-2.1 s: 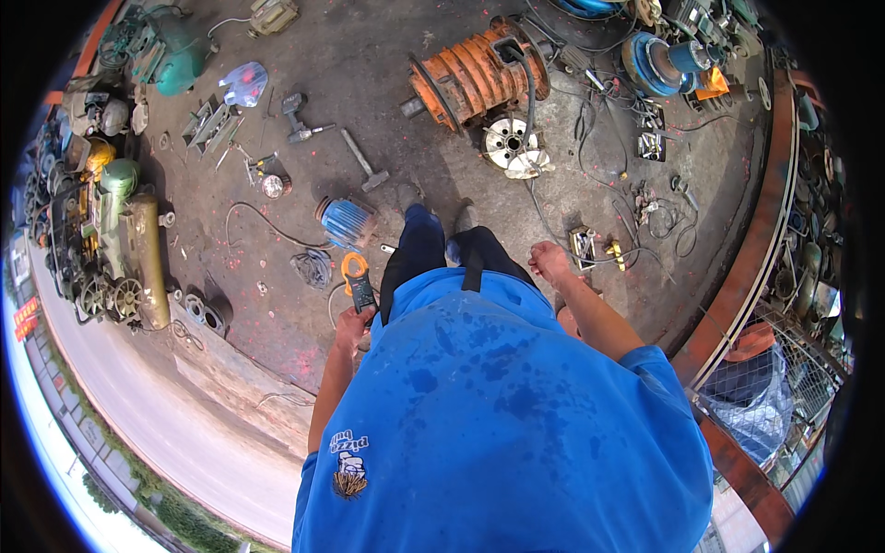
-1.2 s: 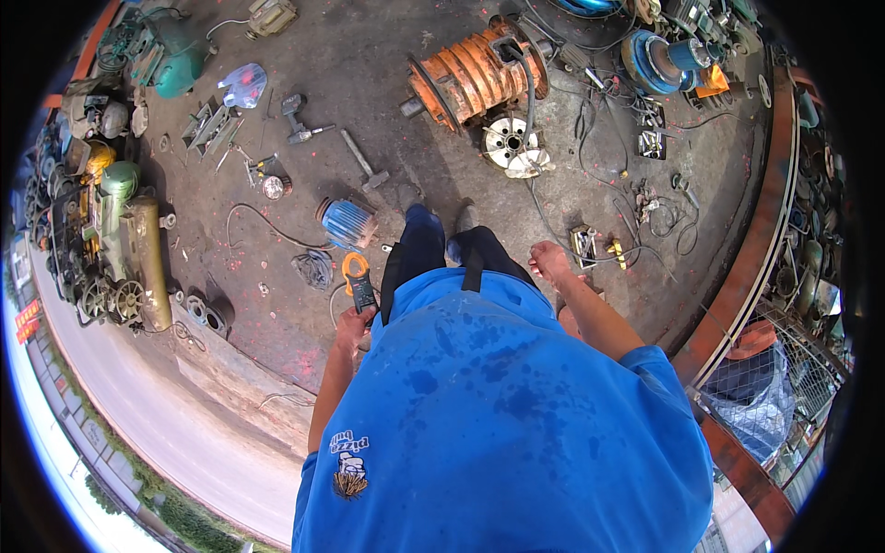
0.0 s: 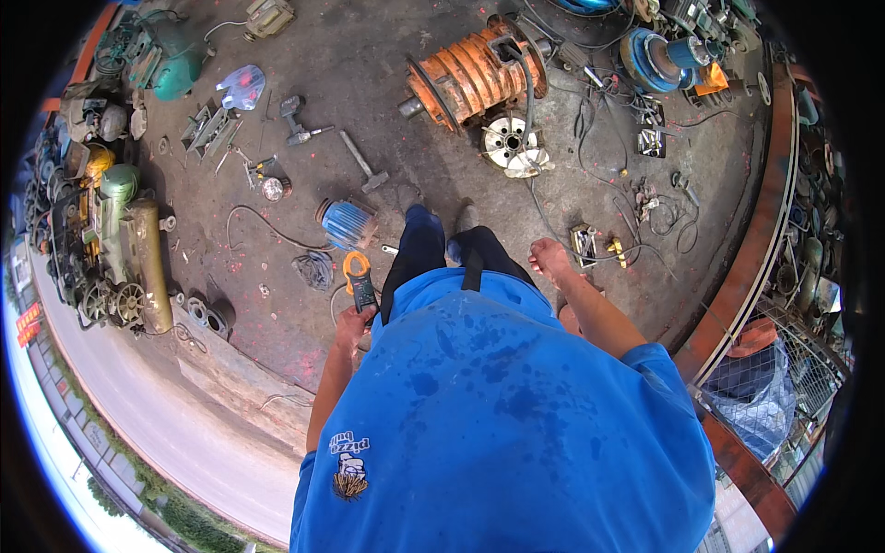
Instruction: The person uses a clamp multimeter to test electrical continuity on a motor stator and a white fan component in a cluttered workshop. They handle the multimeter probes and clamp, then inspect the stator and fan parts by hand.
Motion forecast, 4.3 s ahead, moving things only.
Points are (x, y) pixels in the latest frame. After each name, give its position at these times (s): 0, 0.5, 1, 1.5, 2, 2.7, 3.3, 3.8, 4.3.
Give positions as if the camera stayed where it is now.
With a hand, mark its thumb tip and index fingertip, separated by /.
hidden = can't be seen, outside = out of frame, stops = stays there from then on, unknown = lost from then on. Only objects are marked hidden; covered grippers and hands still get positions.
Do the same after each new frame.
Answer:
clamp multimeter with yellow jaws: (361, 283) (360, 283) (361, 282) (361, 283) (361, 281) (361, 282) (361, 281) (360, 252) (359, 234)
left hand: (375, 309)/(374, 314) (374, 308)/(373, 313) (374, 308)/(373, 313) (374, 307)/(373, 313) (374, 305)/(373, 312) (374, 307)/(370, 313) (375, 306)/(373, 311) (370, 278)/(372, 284) (370, 253)/(366, 259)
right hand: (532, 248)/(530, 248) (531, 248)/(529, 248) (530, 249)/(527, 249) (530, 249)/(526, 249) (530, 249)/(527, 248) (530, 249)/(525, 249) (531, 249)/(527, 249) (529, 226)/(526, 228) (529, 248)/(529, 253)

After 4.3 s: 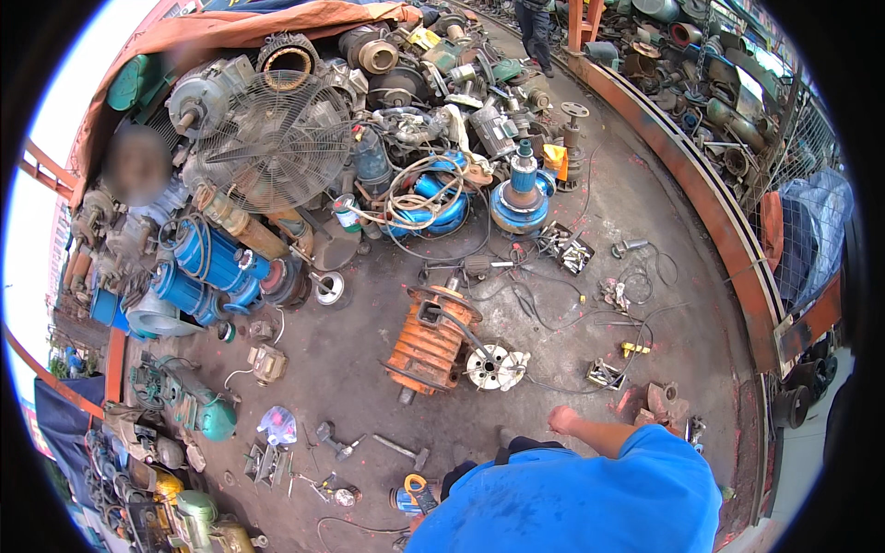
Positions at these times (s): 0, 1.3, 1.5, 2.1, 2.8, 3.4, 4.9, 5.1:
clamp multimeter with yellow jaws: (420, 496) (415, 490) (414, 490) (410, 481) (408, 488) (406, 478) (413, 474) (433, 456)
left hand: (435, 505)/(436, 510) (424, 505)/(427, 508) (424, 506)/(427, 509) (416, 497)/(417, 501) (416, 506)/(414, 507) (413, 497)/(409, 498) (422, 492)/(422, 493) (440, 478)/(440, 479)
right hand: (550, 425)/(553, 428) (557, 453)/(558, 452) (556, 451)/(558, 450) (582, 402)/(603, 373) (526, 438)/(532, 418) (509, 448)/(515, 430) (513, 479)/(517, 466) (487, 476)/(493, 463)

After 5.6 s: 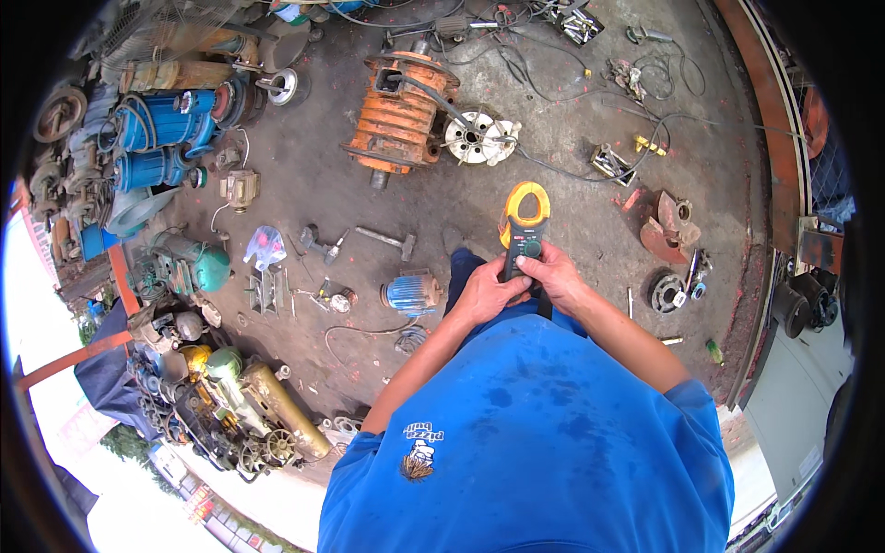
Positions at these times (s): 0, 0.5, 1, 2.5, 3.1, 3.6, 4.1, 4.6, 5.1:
clamp multimeter with yellow jaws: (524, 236) (546, 225) (550, 217) (658, 192) (628, 164) (607, 157) stops
thick grey motor cable: (438, 98) (438, 98) (438, 98) (438, 98) (453, 113) (441, 107) (434, 102) (432, 105) (435, 109)
thin black cable with clips: (548, 169) (548, 169) (548, 169) (548, 169) (548, 169) (548, 169) (504, 142) (537, 157) (534, 152)
left hand: (530, 278)/(525, 276) (553, 270)/(548, 265) (542, 263)/(542, 265) (448, 258)/(445, 259) (473, 114)/(472, 108) (468, 128)/(469, 122) (470, 130)/(472, 123) (468, 130)/(469, 128) (477, 135)/(478, 132)
right hand: (518, 259)/(512, 248) (541, 252)/(533, 239) (547, 235)/(537, 227) (656, 202)/(657, 207) (622, 174)/(633, 173) (561, 131)/(564, 124) (506, 145)/(509, 142) (513, 145)/(514, 140) (529, 122)/(533, 123)

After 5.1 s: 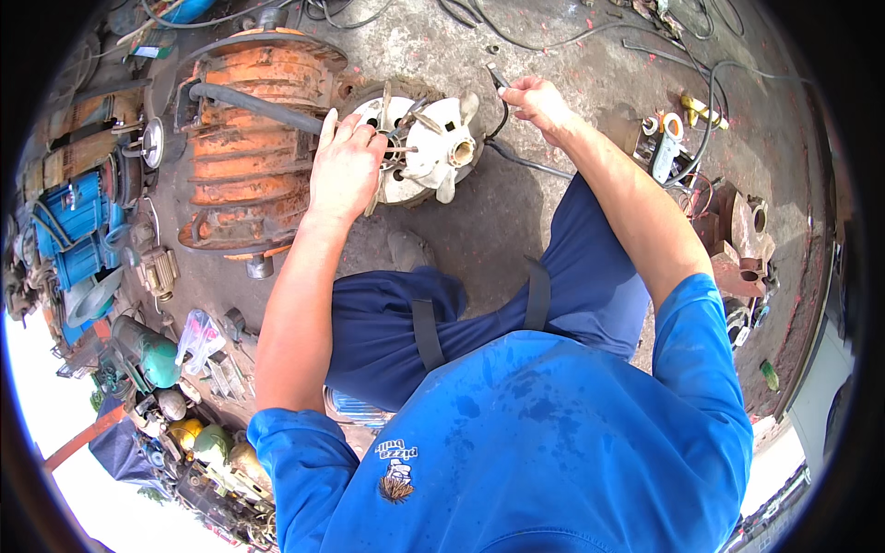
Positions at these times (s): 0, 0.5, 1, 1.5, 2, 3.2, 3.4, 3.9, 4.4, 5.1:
white plastic motor fan: (442, 145) (442, 145) (456, 165) (507, 261) (487, 214) stops
thin black cable with clips: (521, 162) (527, 153) (527, 153) (527, 153) (470, 104) (513, 162) (513, 159) (457, 144) (455, 143) (526, 171)
left hand: (374, 149)/(377, 143) (384, 153)/(384, 152) (386, 147)/(387, 144) (385, 148)/(384, 144) (387, 151)/(389, 146) (390, 148)/(391, 144) (389, 151)/(391, 146) (390, 154)/(388, 142) (389, 153)/(390, 143) (396, 155)/(397, 140)
right hand: (498, 90)/(506, 92) (472, 79)/(472, 67) (478, 140)/(469, 135) (513, 243)/(503, 243) (465, 156)/(451, 137) (454, 130)/(449, 108) (453, 123)/(444, 104) (457, 157)/(448, 136) (452, 157)/(443, 134) (466, 95)/(473, 79)

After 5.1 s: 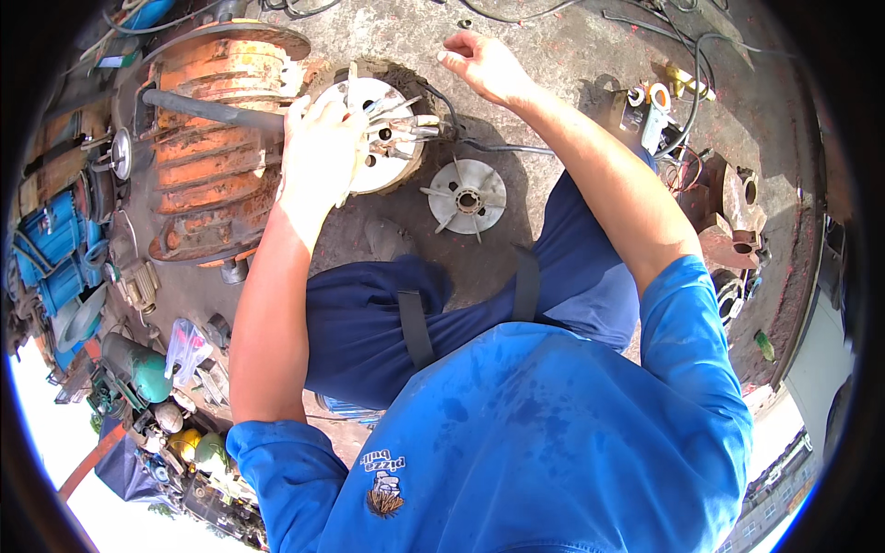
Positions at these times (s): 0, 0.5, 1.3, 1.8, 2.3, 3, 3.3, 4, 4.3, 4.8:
white plastic motor fan: (467, 198) (467, 198) (467, 198) (467, 198) (467, 198) (467, 198) (458, 199) (452, 206) (451, 208) (444, 236)
thick grey motor cable: (252, 118) (246, 126) (247, 129) (249, 128) (251, 127) (262, 107) (253, 122) (255, 118) (254, 117) (256, 93)
left hand: (361, 141)/(361, 124) (364, 140)/(359, 129) (377, 150)/(373, 124) (377, 155)/(381, 133) (365, 160)/(373, 143) (379, 130)/(385, 117) (369, 145)/(376, 136) (356, 154)/(348, 152) (348, 133)/(354, 131) (361, 115)/(368, 113)
right hand: (434, 71)/(442, 54) (425, 75)/(432, 85) (444, 118)/(422, 108) (443, 119)/(423, 112) (432, 120)/(407, 114) (508, 186)/(512, 183) (488, 189)/(492, 173) (471, 208)/(470, 198) (469, 207)/(472, 197) (477, 223)/(471, 214)

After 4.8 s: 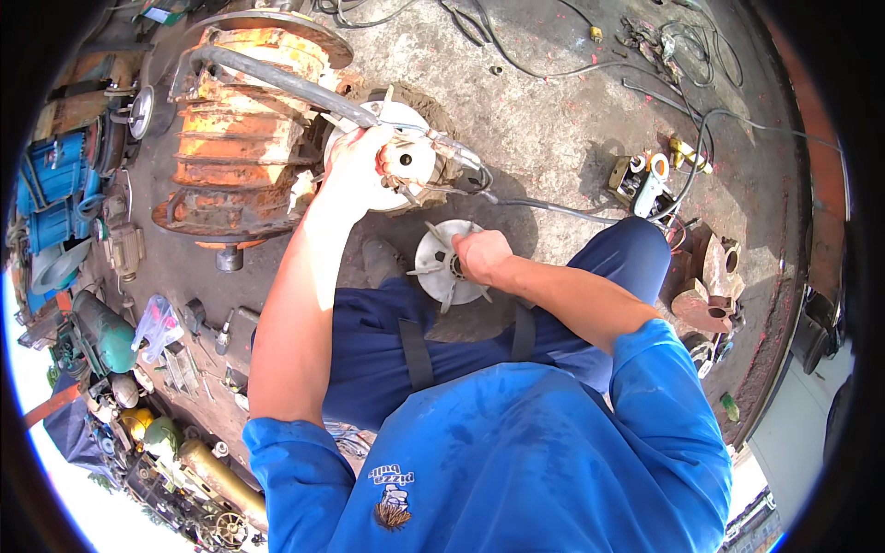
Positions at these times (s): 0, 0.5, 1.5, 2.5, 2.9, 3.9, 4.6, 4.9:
white plastic motor fan: (454, 263) (554, 167) (479, 155) (447, 140) (442, 140) (470, 132) (471, 129) (462, 132)
left hand: (395, 137)/(401, 137) (384, 135)/(395, 143) (387, 126)/(386, 150) (391, 150)/(394, 151) (376, 158)/(370, 155) (378, 125)/(382, 126) (394, 114)/(399, 113) (394, 117)/(397, 124)
right hand: (471, 259)/(467, 249) (582, 181)/(594, 170) (486, 151)/(485, 138) (457, 148)/(458, 133) (445, 145)/(448, 132) (457, 133)/(454, 118) (458, 141)/(443, 123) (452, 145)/(435, 126)

